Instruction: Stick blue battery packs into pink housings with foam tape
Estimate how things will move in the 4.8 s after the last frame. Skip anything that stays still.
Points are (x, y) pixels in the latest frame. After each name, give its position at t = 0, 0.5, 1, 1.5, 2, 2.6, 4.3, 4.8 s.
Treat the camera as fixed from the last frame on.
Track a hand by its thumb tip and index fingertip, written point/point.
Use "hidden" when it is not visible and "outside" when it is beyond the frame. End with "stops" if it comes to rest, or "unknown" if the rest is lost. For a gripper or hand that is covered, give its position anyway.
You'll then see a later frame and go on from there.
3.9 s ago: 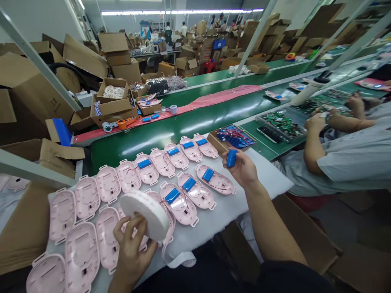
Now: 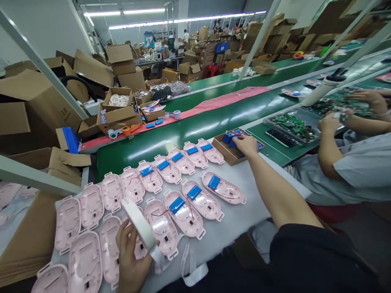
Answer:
white foam tape roll: (141, 228) (158, 227) (151, 233) (157, 260) outside (104, 283) (158, 260) (153, 238)
blue battery pack: (234, 142) (187, 204) (179, 210) (179, 208) (146, 239) (159, 217) (153, 216) (162, 213)
left hand: (150, 240)/(141, 227) (153, 249)/(160, 229) (147, 253)/(155, 235) (154, 271)/(158, 256) outside (113, 292)/outside (149, 284)/(153, 264) (172, 271)/(156, 237)
right hand: (235, 138)/(236, 140) (186, 210)/(186, 198) (173, 220)/(171, 203) (175, 204)/(169, 194) (145, 250)/(136, 238) (166, 223)/(154, 218) (154, 220)/(153, 217) (164, 218)/(152, 215)

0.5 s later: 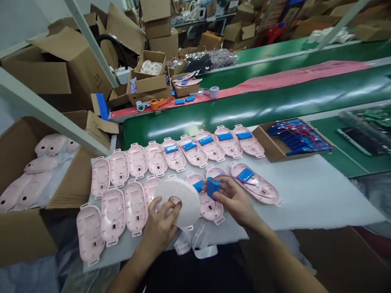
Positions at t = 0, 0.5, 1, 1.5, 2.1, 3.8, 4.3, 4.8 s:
white foam tape roll: (177, 201) (170, 204) (173, 227) (101, 251) (127, 230) (173, 227) (170, 209) (165, 208)
blue battery pack: (213, 188) (205, 190) (217, 186) (182, 202) (190, 189) (180, 190) (184, 184) (179, 185)
left hand: (170, 217)/(180, 203) (164, 219)/(173, 207) (169, 235)/(175, 225) (123, 250)/(107, 259) (134, 239)/(127, 238) (162, 242)/(169, 229) (185, 239)/(174, 208) (180, 242)/(173, 230)
right hand: (212, 193)/(212, 182) (196, 199)/(195, 182) (203, 184)/(196, 173) (162, 216)/(155, 204) (183, 199)/(172, 192) (172, 194)/(170, 190) (182, 194)/(171, 189) (177, 195)/(170, 189)

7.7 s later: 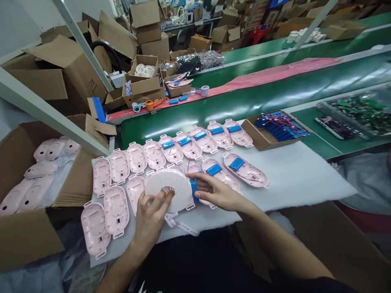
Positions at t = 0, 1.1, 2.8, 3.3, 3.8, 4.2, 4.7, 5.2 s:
white foam tape roll: (168, 190) hidden hidden (134, 209) (155, 202) (157, 196) (169, 193) (169, 193)
blue battery pack: (194, 190) (154, 185) (157, 183) stops
blue battery pack: hidden hidden hidden hidden (302, 134) (282, 131) (201, 186) (193, 182)
right hand: (194, 191)/(186, 176) (154, 195)/(151, 184) (199, 228)/(195, 224) (290, 133)/(305, 131) (290, 137)/(293, 137) (283, 133)/(301, 125) (194, 186)/(190, 174) (190, 188)/(192, 169)

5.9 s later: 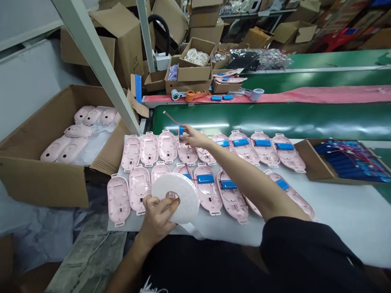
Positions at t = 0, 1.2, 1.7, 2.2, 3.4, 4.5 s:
white foam tape roll: (175, 198) (160, 178) hidden hidden (194, 191) (169, 186)
blue battery pack: (181, 133) (185, 141) stops
blue battery pack: hidden hidden hidden hidden (229, 196) (164, 141)
left hand: (174, 209)/(177, 200) (170, 191)/(163, 179) unknown
right hand: (179, 136)/(178, 128) (186, 156)/(180, 153) (257, 190)/(250, 195) (368, 161)/(383, 172) (227, 199)/(223, 181) (167, 142)/(165, 142)

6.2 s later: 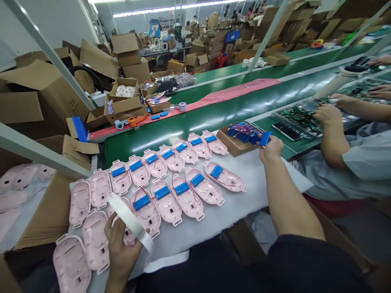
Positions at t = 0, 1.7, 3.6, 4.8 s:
white foam tape roll: (129, 218) (109, 266) hidden (157, 214)
left hand: (142, 226)/(133, 215) (120, 276)/(108, 272) unknown

